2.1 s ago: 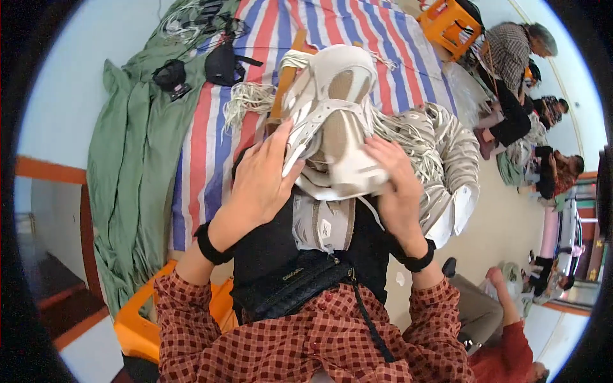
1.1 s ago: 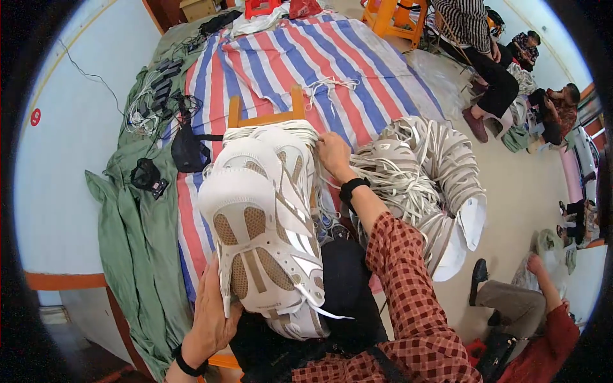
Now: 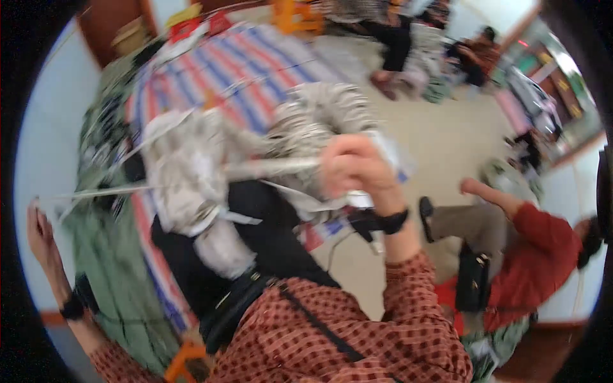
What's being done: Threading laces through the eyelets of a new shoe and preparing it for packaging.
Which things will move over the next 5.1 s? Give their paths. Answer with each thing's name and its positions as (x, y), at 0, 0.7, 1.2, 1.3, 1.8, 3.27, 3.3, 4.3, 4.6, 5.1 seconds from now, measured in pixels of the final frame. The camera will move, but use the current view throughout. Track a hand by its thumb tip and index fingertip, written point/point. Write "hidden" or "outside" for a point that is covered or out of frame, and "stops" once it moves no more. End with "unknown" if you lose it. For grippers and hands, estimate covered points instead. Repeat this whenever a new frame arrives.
white shoelace: (187, 182) (168, 157) stops
left hand: (36, 211)/(37, 199) (127, 267)/(123, 259) (165, 183)/(144, 162) (166, 182)/(144, 162) (168, 182)/(148, 161) (164, 192)/(156, 171) (165, 192)/(156, 171) (166, 194)/(157, 171) (162, 184)/(155, 167) (163, 171)/(160, 166)
right hand: (329, 161)/(325, 172) (252, 150)/(240, 156) (190, 156)/(190, 153) (186, 157)/(187, 155) (184, 156)/(185, 155) (189, 166)/(195, 157) (188, 166)/(193, 158) (179, 163)/(183, 160) (181, 167)/(184, 164) (185, 168)/(182, 161)

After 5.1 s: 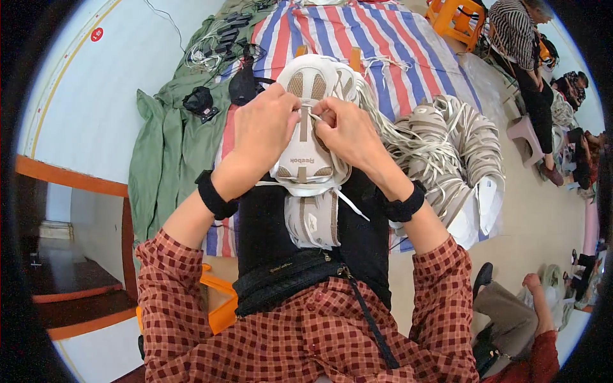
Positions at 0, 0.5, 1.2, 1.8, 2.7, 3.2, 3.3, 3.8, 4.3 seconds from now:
white shoelace: (307, 107) (305, 106) (302, 106) (314, 120) (373, 142) (326, 104) (307, 107) stops
left hand: (296, 114)/(294, 107) (293, 106)/(288, 104) (270, 104)/(270, 98) (103, 140)/(106, 129) (181, 53)/(186, 40) (144, 164)/(148, 159) (184, 158)/(187, 154) (278, 113)/(277, 112) (287, 110)/(286, 107)
right hand: (322, 123)/(320, 114) (320, 122)/(318, 110) (334, 121)/(336, 117) (511, 218)/(508, 202) (543, 271)/(548, 265) (460, 194)/(452, 189) (412, 166)/(401, 160) (356, 115)/(349, 116) (346, 111)/(342, 110)

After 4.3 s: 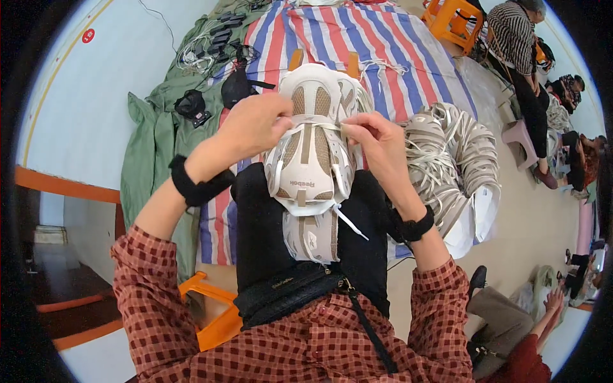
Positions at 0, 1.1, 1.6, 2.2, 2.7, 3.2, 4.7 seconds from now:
white shoelace: (311, 122) (312, 121) (306, 123) (309, 124) (309, 133) (312, 128) (329, 124)
left hand: (287, 124)/(286, 119) (300, 141)/(314, 132) (284, 149)/(283, 119) (281, 139)/(281, 127) (275, 140)/(285, 132) (294, 159)/(316, 139) (324, 137)/(310, 137)
right hand: (349, 126)/(345, 125) (329, 123)/(328, 121) (321, 131)/(319, 121) (302, 170)/(302, 156) (298, 147)/(307, 149) (344, 163)/(353, 125) (344, 138)/(335, 124)

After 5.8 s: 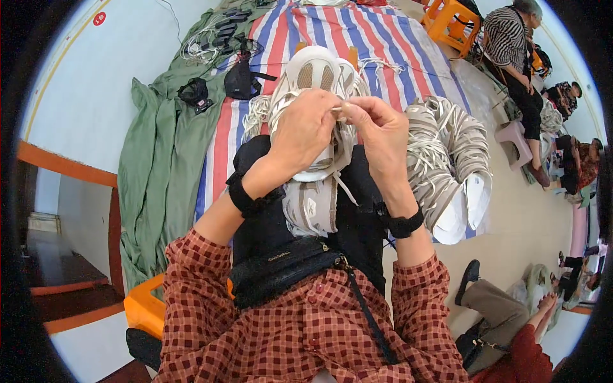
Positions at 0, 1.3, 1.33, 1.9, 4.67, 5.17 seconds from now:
white and beige shoe upper: (314, 109) (319, 99) (316, 97) (312, 97) (313, 100) (309, 109)
white shoelace: (337, 107) (305, 117) (299, 117) (293, 134) (304, 84) (312, 106)
right hand: (347, 108)/(343, 103) (362, 97)/(360, 93) (356, 99)/(355, 95) (342, 103)/(347, 109) (302, 114)/(300, 101) (405, 229)/(400, 231)

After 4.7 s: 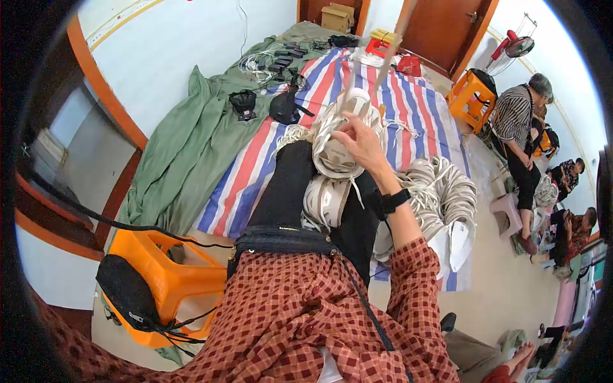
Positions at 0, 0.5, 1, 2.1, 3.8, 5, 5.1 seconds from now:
white shoelace: (349, 111) (347, 131) (352, 127) (350, 131) (342, 130) (348, 132) (348, 131)
right hand: (342, 129)/(343, 122) (394, 253)/(389, 254) (376, 167)/(376, 163) (397, 180)/(390, 180) (423, 197)/(416, 199) (365, 139)/(367, 139) (365, 139)/(367, 139)

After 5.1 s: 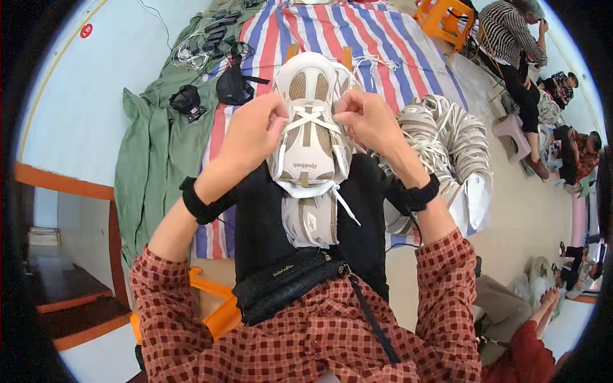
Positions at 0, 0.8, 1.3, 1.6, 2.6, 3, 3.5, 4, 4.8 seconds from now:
white shoelace: (309, 116) (310, 113) (308, 110) (307, 121) (312, 117) (308, 123) (321, 126) (307, 116) (318, 116)
left hand: (283, 117)/(281, 113) (282, 118)/(278, 115) (285, 131)/(278, 117) (278, 139)/(277, 124) (323, 151)/(316, 140) (335, 168)/(324, 173) (315, 155)/(310, 141) (293, 128)/(289, 124) (317, 187)/(322, 183)
right hand: (338, 118)/(341, 116) (327, 114)/(332, 106) (339, 132)/(339, 111) (345, 141)/(337, 122) (345, 138)/(339, 122) (353, 164)/(351, 150) (341, 221)/(327, 214) (468, 228)/(462, 229) (346, 130)/(346, 127)

